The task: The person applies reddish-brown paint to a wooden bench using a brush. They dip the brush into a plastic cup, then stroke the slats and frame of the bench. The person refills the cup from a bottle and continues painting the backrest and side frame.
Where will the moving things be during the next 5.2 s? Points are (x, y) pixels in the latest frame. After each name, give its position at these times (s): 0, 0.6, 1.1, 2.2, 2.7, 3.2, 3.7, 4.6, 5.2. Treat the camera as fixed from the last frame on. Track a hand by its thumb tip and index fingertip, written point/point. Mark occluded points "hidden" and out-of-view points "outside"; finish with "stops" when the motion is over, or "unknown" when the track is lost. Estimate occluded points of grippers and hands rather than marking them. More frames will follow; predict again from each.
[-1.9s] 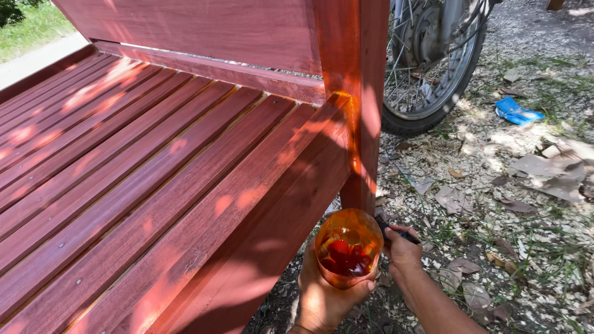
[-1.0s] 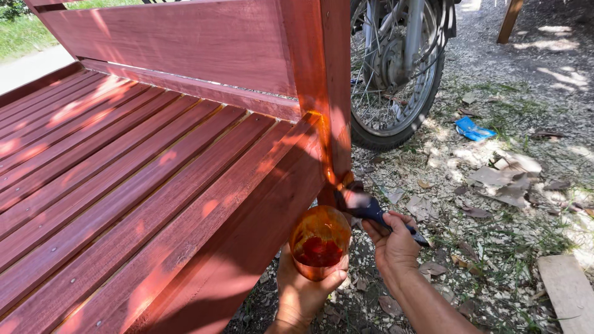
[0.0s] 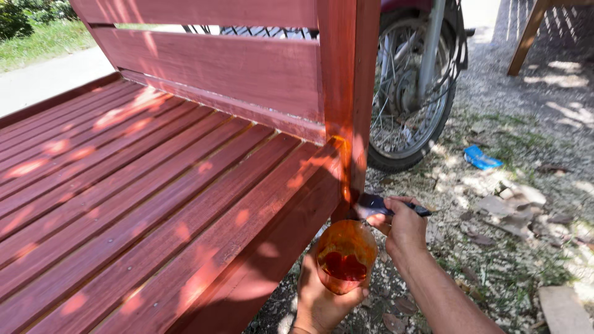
orange-stained plastic cup: (345, 256) (363, 191) (326, 132) (326, 44) outside (322, 27) outside outside outside
dark blue-handled paintbrush: (386, 206) (411, 39) (399, 114) outside outside (417, 151) outside (424, 114) outside
left hand: (367, 290)/(333, 249) (390, 222)/(331, 177) (361, 167)/(298, 127) (370, 69)/(286, 25) (360, 28)/outside (354, 69)/(288, 11) (358, 26)/outside outside outside
right hand: (389, 198)/(392, 195) (419, 13)/(424, 9) (417, 115)/(418, 115) outside outside (422, 133)/(428, 135) outside (438, 98)/(444, 97) unknown

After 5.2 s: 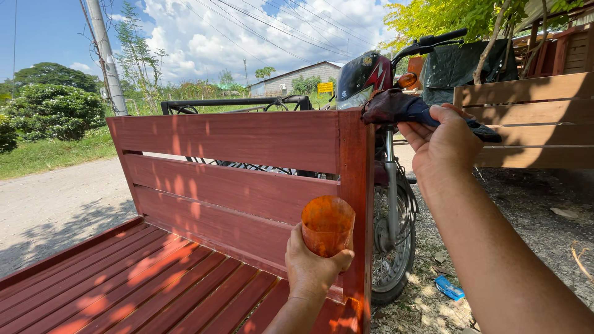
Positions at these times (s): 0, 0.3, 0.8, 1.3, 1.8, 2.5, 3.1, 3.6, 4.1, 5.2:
orange-stained plastic cup: (328, 225) (325, 236) (323, 280) outside outside outside outside outside outside outside
dark blue-handled paintbrush: (422, 112) (410, 195) (396, 307) (392, 307) (404, 189) outside (405, 322) outside outside (367, 324)
left hand: (358, 244)/(308, 211) (356, 256)/(305, 226) (350, 302)/(306, 278) outside outside outside outside outside outside outside
right hand: (435, 102)/(440, 98) (423, 191)/(419, 191) (404, 295)/(403, 295) (389, 303)/(393, 300) (414, 194)/(419, 189) outside (406, 319)/(414, 313) outside outside (377, 326)/(383, 325)

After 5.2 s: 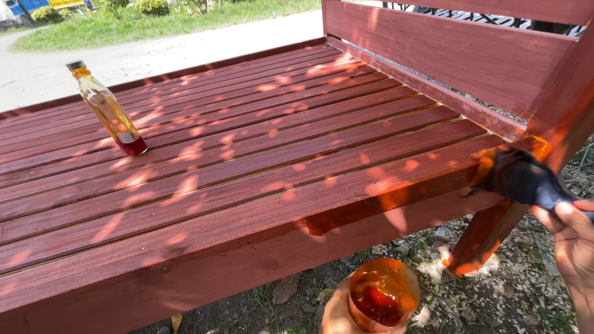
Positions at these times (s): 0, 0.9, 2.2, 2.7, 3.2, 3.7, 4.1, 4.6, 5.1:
orange-stained plastic cup: (383, 295) (355, 280) outside outside (303, 306) (334, 304) (339, 299) (357, 293) (334, 289)
dark blue-handled paintbrush: (541, 186) (526, 181) (125, 325) (342, 258) (490, 217) (434, 237) (517, 198) (500, 231) (425, 252)
left hand: (364, 289)/(366, 263) (362, 298)/(353, 252) outside/(116, 312) (172, 320)/(207, 288) (287, 290)/(288, 263) (346, 332)/(343, 272) outside/(352, 270) (372, 333)/(353, 263) outside/(329, 266)
right hand: (558, 195)/(570, 197) (508, 187)/(518, 190) outside (355, 276)/(359, 266) (504, 213)/(516, 213) (405, 253)/(416, 252) (498, 206)/(501, 207) (488, 234)/(497, 237) (413, 267)/(417, 263)

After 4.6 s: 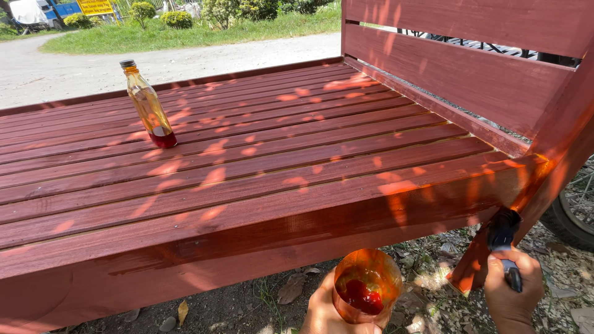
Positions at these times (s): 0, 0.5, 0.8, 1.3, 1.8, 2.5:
orange-stained plastic cup: (367, 286) (344, 284) (332, 285) (317, 285) (310, 287) (332, 284)
dark blue-handled paintbrush: (503, 243) (431, 256) (498, 233) (502, 232) (520, 237) (548, 208)
left hand: (380, 321)/(363, 260) (359, 327)/(339, 263) (343, 324)/(323, 263) (326, 322)/(316, 267) (319, 329)/(314, 266) (344, 327)/(323, 265)
right hand: (492, 245)/(501, 248) (419, 270)/(423, 266) (481, 227)/(489, 230) (487, 229)/(489, 235) (502, 231)/(506, 236) (540, 193)/(541, 200)

